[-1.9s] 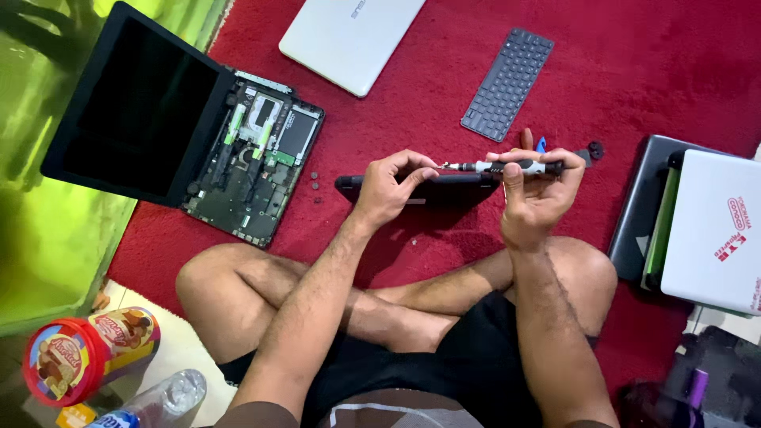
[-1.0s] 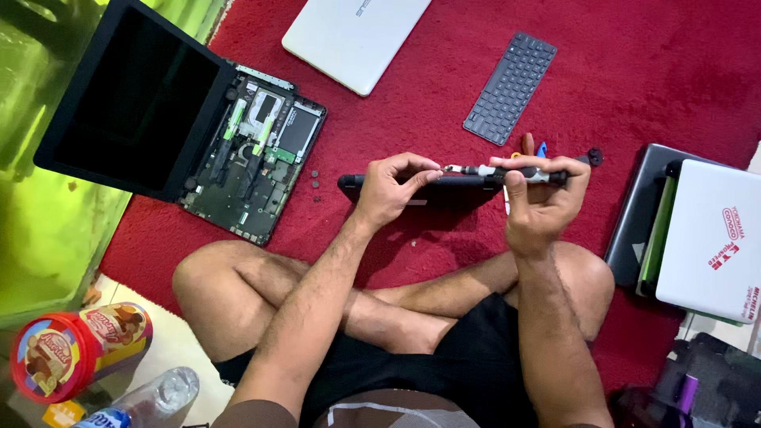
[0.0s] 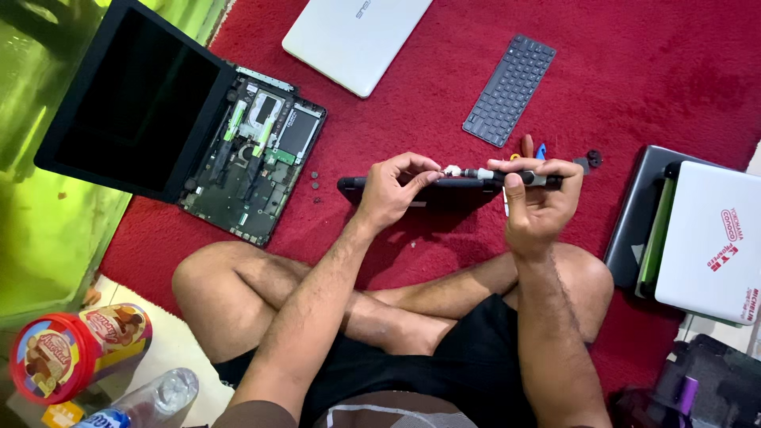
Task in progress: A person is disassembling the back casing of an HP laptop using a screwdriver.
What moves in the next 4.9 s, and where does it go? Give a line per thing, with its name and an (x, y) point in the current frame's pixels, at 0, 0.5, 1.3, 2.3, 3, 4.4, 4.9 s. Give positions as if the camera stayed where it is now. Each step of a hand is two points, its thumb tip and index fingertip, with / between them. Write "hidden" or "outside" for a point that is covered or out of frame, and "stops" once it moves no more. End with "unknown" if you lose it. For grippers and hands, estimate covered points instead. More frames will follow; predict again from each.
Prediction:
black and silver precision screwdriver: (503, 177) (502, 176) (502, 176) (468, 162) (451, 161) (449, 166) (497, 158)
left hand: (440, 173)/(439, 166) (440, 173)/(438, 165) (440, 179)/(439, 164) (434, 189)/(438, 172) stops
right hand: (511, 171)/(541, 172) (510, 167)/(537, 164) (508, 166)/(537, 162) (458, 154)/(476, 144) (435, 161)/(441, 149) (439, 178)/(429, 151) (505, 148)/(521, 139)

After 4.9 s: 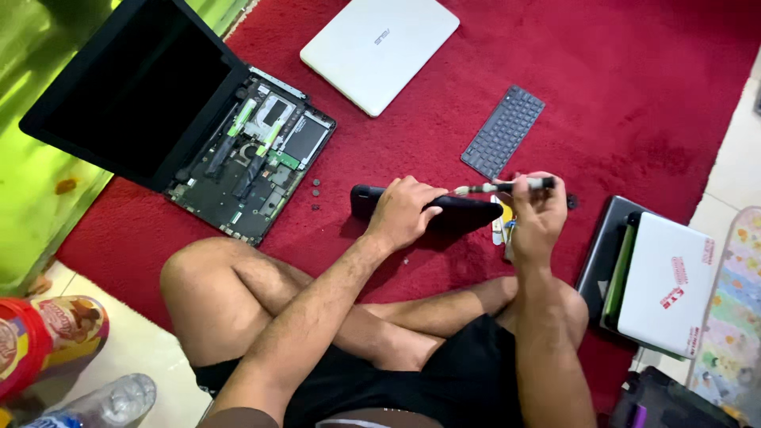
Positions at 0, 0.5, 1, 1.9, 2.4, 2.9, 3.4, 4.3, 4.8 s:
left hand: (440, 211)/(444, 193) (461, 195)/(462, 180) (460, 193)/(459, 187) (319, 185)/(316, 185) (301, 216)/(298, 215) (304, 211)/(300, 214) (306, 215)/(299, 214) (300, 210)/(295, 212) (299, 179)/(291, 187)
right hand: (514, 179)/(527, 172) (534, 183)/(544, 182) (525, 187)/(539, 186) stops

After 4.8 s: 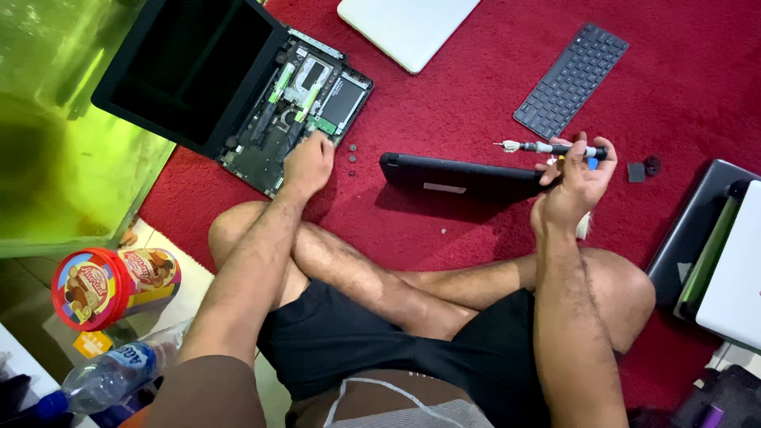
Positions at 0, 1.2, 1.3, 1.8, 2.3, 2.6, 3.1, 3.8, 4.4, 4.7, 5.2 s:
black and silver precision screwdriver: (551, 149) (612, 162) (612, 162) (622, 167) (617, 165) (617, 165) (617, 160) (592, 161) (572, 155) (564, 160) (559, 160)
left hand: (333, 145)/(328, 153) (540, 156)/(540, 150) (540, 158)/(540, 150) (538, 160)/(537, 154) (539, 165)/(540, 153) (538, 165)/(541, 154) (522, 185)/(524, 169) stops
right hand: (586, 143)/(601, 143) (652, 154)/(684, 153) (651, 154)/(683, 151) (627, 156)/(680, 151) (640, 160)/(684, 154) (643, 156)/(686, 151) (630, 149)/(680, 139) (589, 151)/(628, 133) (548, 152)/(561, 134) (551, 161)/(558, 148) (545, 160)/(546, 147)

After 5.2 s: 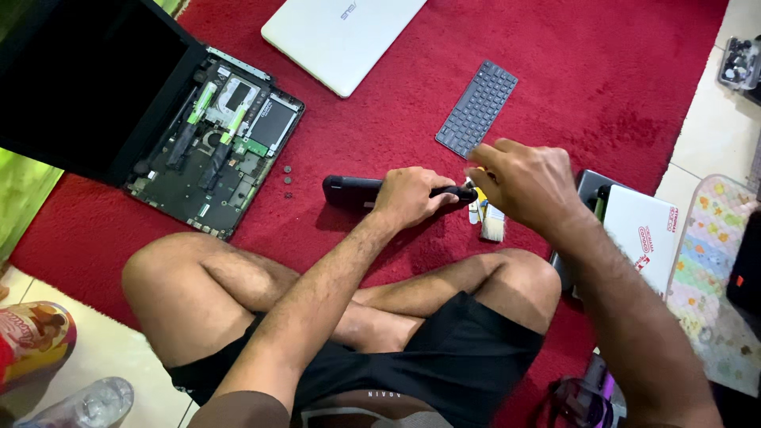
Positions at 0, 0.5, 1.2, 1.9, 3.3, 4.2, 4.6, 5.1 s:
small black HP laptop: (401, 193) (401, 191) (399, 162) (387, 193) (401, 179) (388, 195) stops
black and silver precision screwdriver: (485, 174) (487, 174) (525, 154) (467, 198) (453, 145) (445, 171) (455, 180) (456, 182)
left hand: (451, 197)/(455, 186) (453, 196)/(455, 184) (417, 146)/(404, 135) (329, 175)/(335, 177) (363, 198)/(362, 211) (285, 191)/(287, 189) (277, 211)/(270, 199) (273, 200)/(263, 194)
right hand: (474, 174)/(474, 163) (481, 185)/(480, 171) (515, 180)/(522, 161) (434, 200)/(439, 195) (437, 161)/(442, 148) (433, 177)/(433, 160) (441, 188)/(445, 177) (444, 188)/(448, 175)

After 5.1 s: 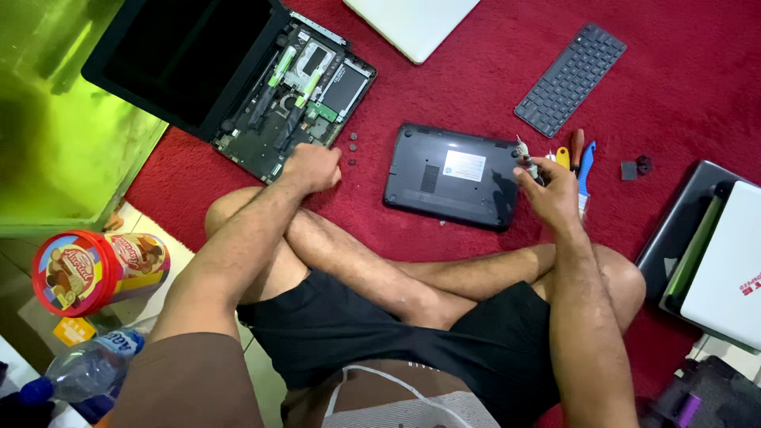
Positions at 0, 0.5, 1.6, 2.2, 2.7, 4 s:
black and silver precision screwdriver: (530, 165) (444, 179) (436, 198) (416, 195) (408, 195) (401, 194)
left hand: (337, 169)/(329, 163) (395, 183)/(396, 172) (404, 201)/(406, 197) (384, 195)/(387, 185) (388, 198)/(388, 192) (385, 194)/(387, 193)
right hand: (515, 171)/(522, 158) (451, 191)/(455, 175) (444, 202)/(442, 193) (420, 195)/(422, 191) (406, 194)/(406, 191) (395, 194)/(406, 194)

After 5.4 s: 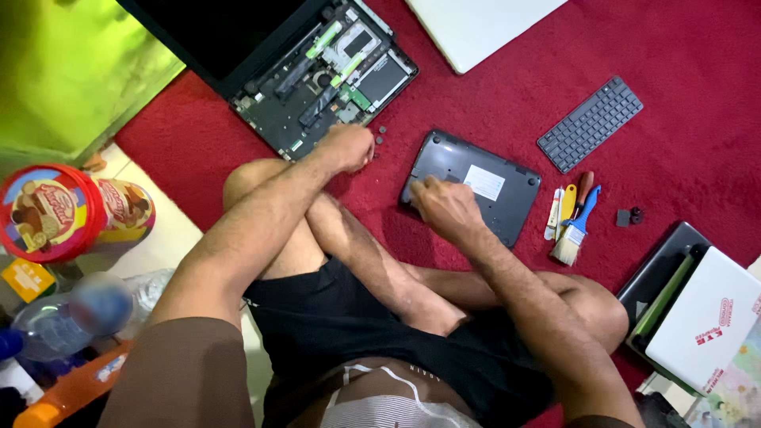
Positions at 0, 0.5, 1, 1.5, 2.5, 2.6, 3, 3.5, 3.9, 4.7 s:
left hand: (368, 160)/(370, 162) (361, 176)/(357, 161) (370, 165)/(361, 165) (398, 170)/(390, 170) (393, 171)/(389, 170) (394, 171)/(391, 169) (394, 169)/(391, 168) (396, 170)/(390, 170) (401, 167)/(396, 169) (508, 216)/(510, 212)
right hand: (419, 193)/(417, 192) (419, 191)/(412, 180) (416, 203)/(409, 190) (420, 199)/(409, 188) (418, 195)/(411, 199) (417, 195)/(413, 199) (421, 197)/(419, 200) (422, 199)/(415, 193) (428, 194)/(425, 193) (558, 239)/(568, 227)

